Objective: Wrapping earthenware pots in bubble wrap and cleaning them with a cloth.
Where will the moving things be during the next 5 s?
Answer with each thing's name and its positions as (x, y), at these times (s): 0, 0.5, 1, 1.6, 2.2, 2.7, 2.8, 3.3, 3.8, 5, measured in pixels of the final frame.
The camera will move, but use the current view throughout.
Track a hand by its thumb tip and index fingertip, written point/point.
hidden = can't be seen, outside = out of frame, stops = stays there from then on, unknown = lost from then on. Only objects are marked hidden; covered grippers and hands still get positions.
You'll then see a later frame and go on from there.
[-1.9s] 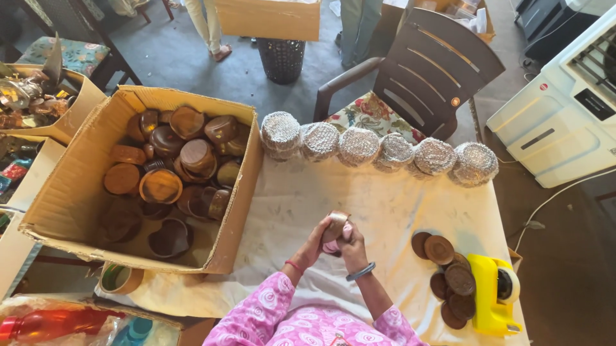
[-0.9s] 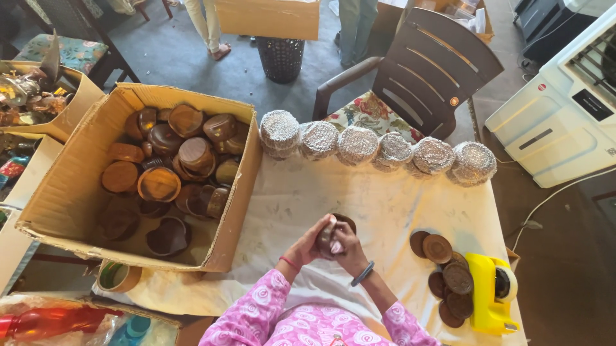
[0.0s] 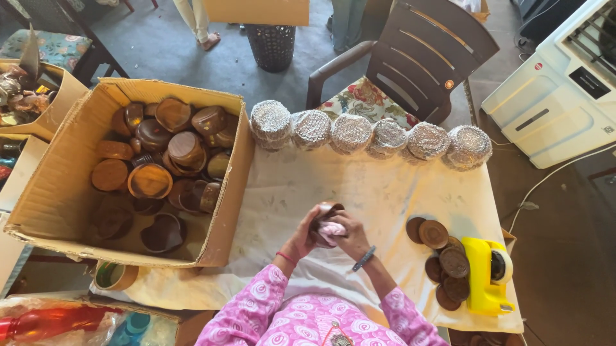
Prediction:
small brown pot: (327, 224) (327, 238) (323, 222) (330, 220) (318, 215) (326, 233) (327, 230) (319, 218) (324, 225) (334, 244)
pink cloth: (331, 230) (330, 218) (346, 219) (326, 238) (337, 222) (345, 220) (350, 223) (339, 230) (329, 223) (346, 226)
left hand: (314, 206)/(334, 209) (319, 211)/(337, 222) (313, 209)/(327, 208) (327, 219)/(327, 202) (310, 212)/(316, 192) (328, 226)/(329, 208) (328, 226)/(328, 204) (306, 206)/(323, 204) (315, 212)/(329, 213) (328, 224)/(342, 226)
right hand: (334, 230)/(331, 217) (331, 220)/(325, 204) (340, 220)/(344, 214) (325, 241)/(324, 231) (337, 221)/(339, 218) (336, 222)/(340, 214) (337, 225)/(341, 221) (335, 229)/(339, 224) (329, 232)/(321, 213) (347, 227)/(347, 214)

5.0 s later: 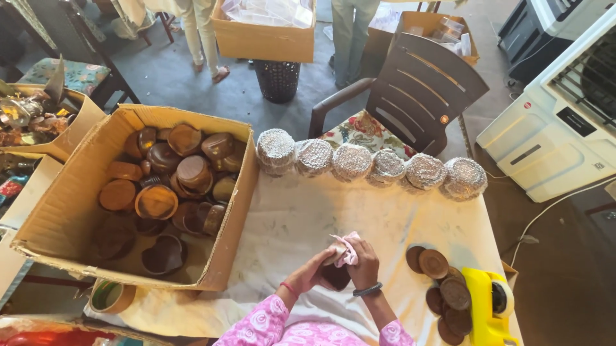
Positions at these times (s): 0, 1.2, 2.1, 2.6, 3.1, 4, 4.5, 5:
small brown pot: (335, 268) (335, 265) (330, 259) (336, 248) (332, 263) (334, 244) (327, 245) (327, 241)
pink cloth: (346, 250) (350, 249) (335, 276) (355, 239) (346, 234) (334, 249) (331, 253) (348, 256)
left hand: (329, 247)/(342, 250) (332, 249)/(341, 244) (330, 249)/(328, 232) (335, 238)/(342, 225) (332, 248)/(343, 241) (322, 234)/(334, 229) (321, 234)/(328, 222) (309, 228)/(319, 219)
right hand: (348, 251)/(347, 237) (343, 251)/(348, 237) (334, 276)/(330, 261) (348, 241)/(352, 230) (340, 244)/(340, 228) (335, 257)/(333, 235) (330, 259)/(327, 237) (353, 260)/(350, 251)

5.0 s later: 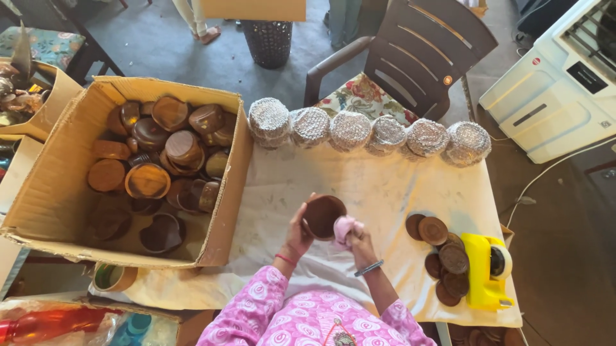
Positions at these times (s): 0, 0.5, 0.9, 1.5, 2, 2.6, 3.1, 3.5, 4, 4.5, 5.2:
small brown pot: (323, 217) (347, 224) (341, 212) (333, 225) (343, 222) (341, 222) (344, 234) (341, 218) (339, 228) (339, 217) (338, 226)
pink cloth: (346, 230) (361, 227) (372, 238) (341, 210) (354, 214) (347, 205) (355, 225) (349, 224) (347, 212) (359, 211) (346, 207)
left hand: (304, 205)/(315, 195) (328, 211)/(333, 215) (338, 215)/(343, 209) (338, 232)/(339, 217) (345, 236)/(346, 232) (338, 238)/(343, 239) (343, 242)/(350, 236) (347, 237)/(350, 225) (341, 249)/(341, 240) (341, 239)/(344, 234) (340, 240)/(342, 239)
right hand: (351, 233)/(347, 225) (355, 228)/(361, 219) (363, 242)/(376, 228) (337, 219)/(340, 201) (354, 222)/(359, 206) (343, 209)/(345, 202) (352, 226)/(355, 216) (345, 230)/(348, 216) (343, 212)/(351, 202) (356, 218)/(364, 208) (343, 210)/(347, 201)

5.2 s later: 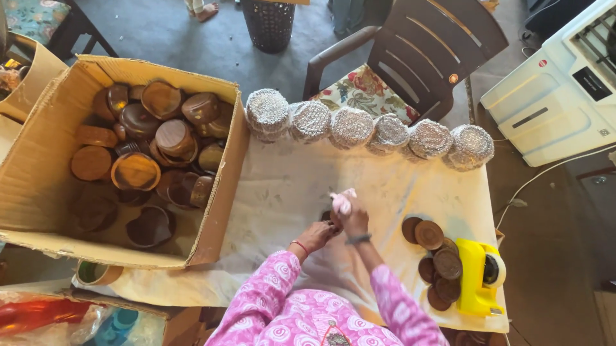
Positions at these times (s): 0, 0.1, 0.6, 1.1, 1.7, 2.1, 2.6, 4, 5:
small brown pot: (332, 220) (329, 218) (330, 229) (335, 215) (332, 227) (333, 221) (325, 223) (326, 217) (325, 206)
pink cloth: (343, 202) (339, 217) (347, 223) (342, 216) (339, 217) (343, 204) (338, 210) (338, 202) (344, 211)
left hand: (334, 234)/(336, 233) (332, 232)/(336, 229) (331, 243)/(337, 234) (338, 236)/(338, 228) (334, 243)/(338, 231) (328, 237)/(329, 236) (332, 224)/(334, 217) (329, 233)/(331, 228) (326, 218)/(331, 201)
right hand: (339, 205)/(343, 195) (337, 221)/(338, 207) (345, 220)/(348, 211) (337, 224)/(341, 207) (337, 218)/(341, 211) (342, 203)/(344, 194) (336, 213)/(339, 206) (334, 204)/(337, 194) (344, 213)/(347, 200)

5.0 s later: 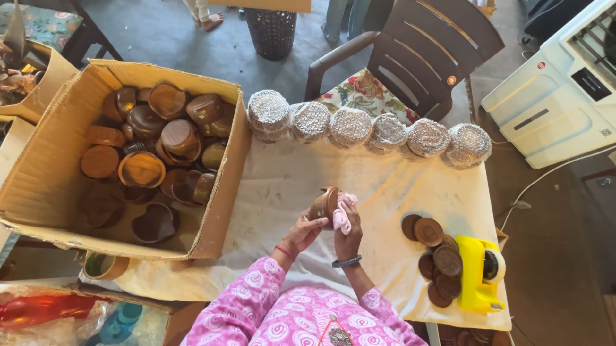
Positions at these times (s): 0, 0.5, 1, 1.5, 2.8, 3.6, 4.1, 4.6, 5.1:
small brown pot: (324, 208) (339, 214) (327, 219) (324, 217) (329, 221) (326, 221) (327, 236) (329, 226) (330, 221)
pink cloth: (344, 212) (365, 219) (357, 208) (328, 222) (333, 218) (325, 231) (324, 214) (344, 217) (333, 230)
left hand: (326, 219)/(331, 203) (313, 212)/(325, 199) (310, 201)/(335, 200) (312, 203)/(335, 197) (318, 197)/(335, 200) (312, 203)/(333, 203) (315, 204)/(340, 215) (320, 208)/(336, 211) (324, 209)/(331, 201)
right hand: (344, 215)/(346, 201) (369, 204)/(353, 201) (352, 211)/(357, 202) (321, 234)/(329, 205) (334, 225)/(330, 214) (328, 232)/(325, 220) (325, 222)/(319, 208) (340, 217)/(343, 208) (330, 229)/(329, 217)

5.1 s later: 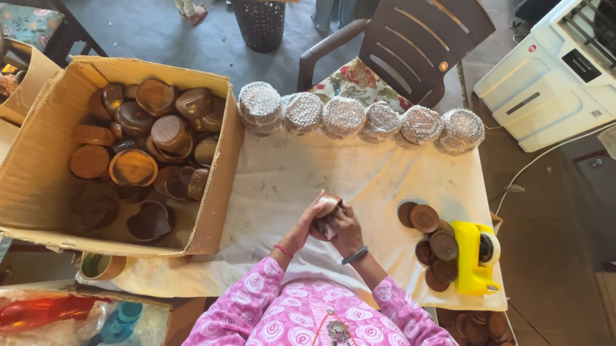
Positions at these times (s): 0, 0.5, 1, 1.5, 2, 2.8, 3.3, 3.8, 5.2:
small brown pot: (325, 215) (314, 206) (326, 225) (323, 216) (314, 210) (319, 218) (319, 232) (327, 231) (324, 217)
pink cloth: (328, 224) (352, 216) (337, 207) (336, 215) (340, 208) (319, 233) (328, 214) (338, 210) (344, 218)
left hand: (319, 204)/(326, 195) (309, 199)/(311, 179) (323, 208)/(329, 202) (314, 204)/(325, 196) (296, 195)/(320, 194) (308, 201)/(325, 206) (320, 208)/(330, 216) (322, 212)/(334, 214) (317, 213)/(323, 194)
right hand: (326, 223)/(324, 212) (348, 220)/(344, 213) (337, 210)/(337, 198) (327, 217)/(337, 213) (340, 214)/(349, 196) (319, 235)/(314, 222) (328, 219)/(328, 199) (339, 212)/(336, 198) (339, 223)/(340, 213)

